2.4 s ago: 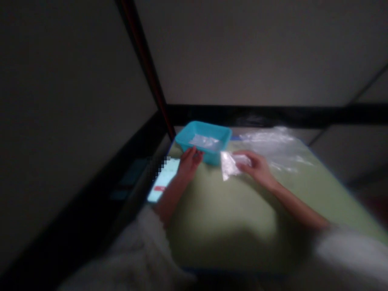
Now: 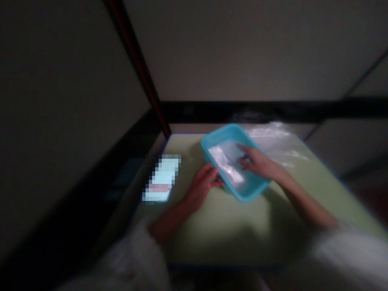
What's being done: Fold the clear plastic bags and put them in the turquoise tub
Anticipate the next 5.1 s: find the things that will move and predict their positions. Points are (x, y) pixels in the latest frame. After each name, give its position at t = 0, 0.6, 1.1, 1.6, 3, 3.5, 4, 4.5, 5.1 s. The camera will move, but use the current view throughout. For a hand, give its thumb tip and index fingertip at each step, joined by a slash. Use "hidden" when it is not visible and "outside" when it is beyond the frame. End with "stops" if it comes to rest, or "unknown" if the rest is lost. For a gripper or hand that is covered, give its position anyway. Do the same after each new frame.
turquoise plastic tub: (235, 162) (240, 166) (242, 168) (244, 169) (244, 170) (244, 169) (242, 170) (241, 169) (236, 165)
small folded clear plastic bag: (228, 162) (232, 167) (233, 170) (234, 171) (234, 170) (234, 170) (233, 170) (232, 169) (230, 167)
left hand: (222, 168)/(220, 170) (224, 171)/(222, 172) (225, 172)/(225, 172) (226, 173)/(225, 173) (227, 174)/(225, 175) (225, 174)/(224, 175) (224, 173)/(222, 173) (221, 171)/(221, 172) (217, 168)/(217, 168)
right hand: (240, 161)/(233, 145) (250, 155)/(241, 148) (252, 157)/(242, 150) (247, 157)/(244, 158) (246, 166)/(232, 158) (244, 167)/(234, 158) (246, 167)/(235, 166) (249, 167)/(241, 168) (251, 167)/(248, 171)

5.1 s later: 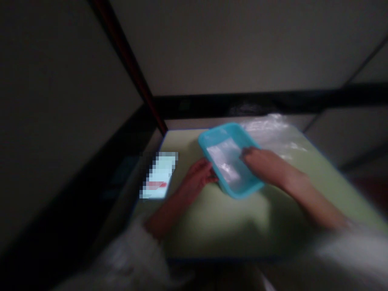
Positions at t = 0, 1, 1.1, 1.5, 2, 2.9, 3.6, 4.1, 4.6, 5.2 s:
turquoise plastic tub: (232, 159) (195, 136) stops
small folded clear plastic bag: (227, 162) (197, 136) stops
clear plastic bag: (273, 135) (273, 135) (273, 135) (273, 135) (273, 135) (267, 141) (262, 146) (249, 204) (262, 219) (258, 207)
left hand: (214, 163)/(214, 163) (187, 145)/(183, 148) (186, 145)/(183, 148) (188, 144)/(185, 146) (194, 153)/(193, 151) (215, 165)/(211, 166) (215, 165)/(212, 165) (214, 164)/(213, 161) (235, 200)/(242, 191) (238, 213)/(248, 208)
right hand: (249, 161)/(246, 165) (244, 149)/(242, 146) (243, 150)/(241, 146) (243, 151)/(241, 146) (238, 165)/(238, 167) (271, 148)/(269, 149) (276, 140)/(275, 146) (280, 187)/(283, 188) (255, 165)/(253, 157) (269, 144)/(268, 134)

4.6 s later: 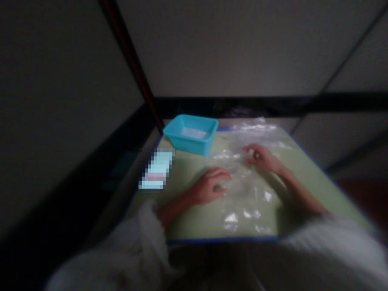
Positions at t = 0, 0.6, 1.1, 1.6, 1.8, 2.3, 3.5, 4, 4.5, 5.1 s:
clear plastic bag: (244, 188) (244, 187) (238, 190) (236, 195) (236, 195) (236, 196) (233, 197) (231, 198) (227, 201) (213, 202)
left hand: (227, 191)/(233, 182) (230, 204)/(239, 199) (227, 203)/(228, 178) (225, 208)/(223, 173) (222, 207)/(222, 173) (215, 183)/(216, 166) (207, 173)/(211, 164) (221, 194)/(224, 174) (221, 188)/(224, 180) (225, 201)/(227, 179)
right hand: (245, 160)/(244, 154) (258, 142)/(257, 134) (254, 149)/(250, 144) (225, 184)/(221, 164) (229, 177)/(227, 158) (233, 174)/(230, 157) (226, 180)/(223, 163) (230, 186)/(223, 167) (235, 181)/(228, 177) (236, 178)/(229, 177)

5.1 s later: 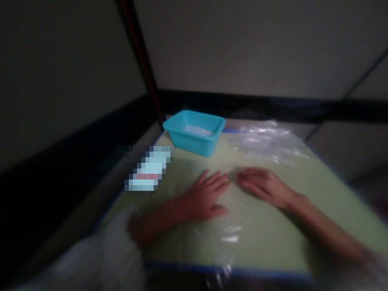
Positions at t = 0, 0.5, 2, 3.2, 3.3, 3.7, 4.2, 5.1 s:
clear plastic bag: (215, 218) (222, 213) (223, 207) (220, 206) (221, 206) (221, 208) (224, 206) (225, 207)
left hand: (228, 215)/(231, 187) (215, 183)/(216, 170) (217, 184)/(213, 166) unknown
right hand: (244, 187)/(234, 184) (241, 182)/(233, 175) (241, 194)/(239, 165) (237, 199)/(234, 174) (242, 196)/(239, 172) (229, 201)/(223, 175) (242, 222)/(230, 184) (260, 201)/(248, 170)

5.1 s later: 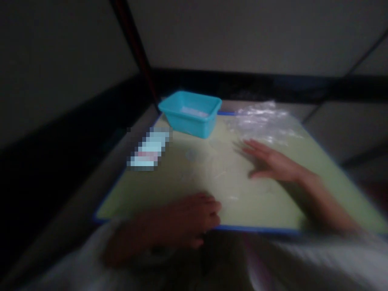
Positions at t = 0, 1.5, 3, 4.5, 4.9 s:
left hand: (204, 242)/(211, 231) (218, 178)/(223, 174) (221, 205)/(212, 186) (207, 147)/(211, 148) (210, 152)/(213, 149)
right hand: (251, 178)/(242, 150) (235, 199)/(245, 197) (235, 202)/(246, 196) (219, 195)/(209, 170) (220, 195)/(208, 171)

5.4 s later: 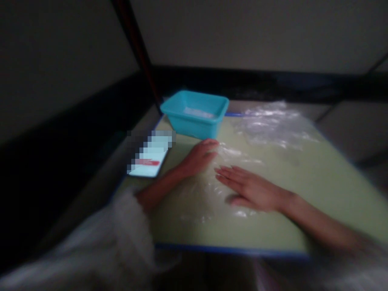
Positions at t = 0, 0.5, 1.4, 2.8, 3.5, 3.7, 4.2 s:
clear plastic bag: (221, 186) (222, 188) (224, 192) (231, 190) (231, 192) stops
left hand: (214, 153)/(221, 148) (218, 156)/(223, 146) (228, 174)/(230, 168) (230, 189)/(232, 165) (220, 182)/(219, 155) (215, 170)/(213, 150) (214, 166)/(218, 145)
right hand: (229, 207)/(216, 179) (230, 205)/(220, 181) (238, 184)/(230, 171) (260, 182)/(262, 154) (260, 195)/(248, 156) (261, 196)/(247, 157) (254, 220)/(234, 171)

